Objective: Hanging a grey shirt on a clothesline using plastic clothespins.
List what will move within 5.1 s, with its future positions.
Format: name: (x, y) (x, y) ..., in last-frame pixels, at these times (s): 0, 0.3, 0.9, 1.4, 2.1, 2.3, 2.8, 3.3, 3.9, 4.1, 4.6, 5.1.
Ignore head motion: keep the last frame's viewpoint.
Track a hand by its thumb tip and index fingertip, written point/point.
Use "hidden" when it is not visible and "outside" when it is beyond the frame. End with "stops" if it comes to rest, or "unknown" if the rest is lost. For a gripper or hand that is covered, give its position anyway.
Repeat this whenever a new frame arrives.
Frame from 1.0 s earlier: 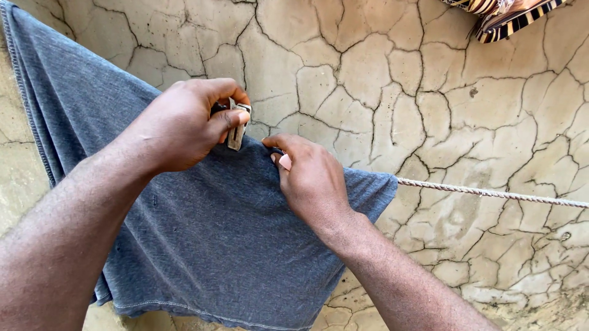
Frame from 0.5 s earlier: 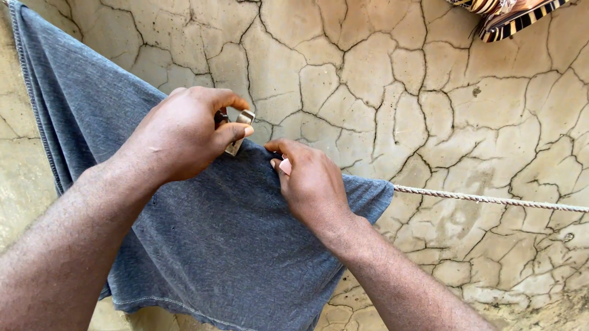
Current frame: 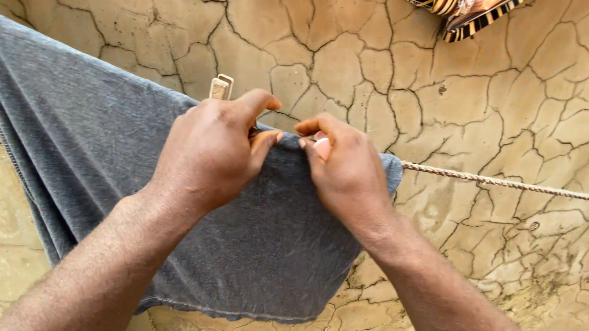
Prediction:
pink clothespin: (322, 147) (400, 162) (445, 169) (474, 167) (457, 180) (469, 176) (441, 173) (432, 187) (452, 172) (432, 180) stops
black clothespin: (252, 131) (323, 136) (388, 137) (439, 138) (452, 141) (457, 122) (436, 158) (415, 195) (433, 177) (419, 184) hidden hidden
left hand: (277, 133)/(270, 106) (345, 136)/(333, 132) (419, 154)/(405, 169) (439, 142)/(443, 137) (463, 125)/(460, 117) (459, 123)/(454, 112) (435, 134)/(433, 134) (417, 180)/(406, 162) (457, 172)/(440, 167) (440, 173)/(422, 167) (427, 176)/(417, 167) (444, 185)/(427, 172)
right hand: (304, 139)/(302, 128) (369, 149)/(371, 145) (422, 165)/(421, 164) (450, 167)/(453, 161) (439, 185)/(446, 177) (448, 179)/(458, 177) (421, 176)/(436, 172) (412, 194)/(413, 182) (428, 187)/(447, 132) (417, 193)/(417, 177) (416, 194)/(412, 186) (419, 198)/(412, 183)

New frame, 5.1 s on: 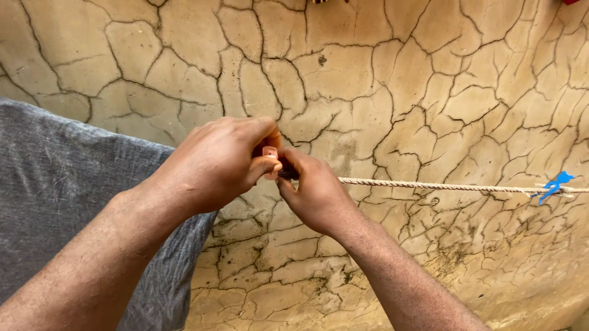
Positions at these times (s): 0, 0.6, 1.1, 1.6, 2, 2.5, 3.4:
pink clothespin: (271, 162) (265, 145) (264, 146) (261, 148) (249, 154) (249, 154) (248, 160)
black clothespin: hidden hidden (248, 159) (241, 149) (230, 154) (221, 148) (233, 156)
left hand: (282, 165)/(269, 152) (276, 156)/(260, 137) (273, 141)/(259, 136) (273, 159)/(261, 139) (251, 175)/(241, 138) (224, 144)/(218, 142) (237, 163)/(235, 142)
right hand: (277, 180)/(272, 164) (269, 165)/(268, 152) (278, 165)/(280, 154) (273, 170)/(277, 148) (247, 180)/(257, 157) (243, 164)/(246, 148) (251, 155)/(248, 162)

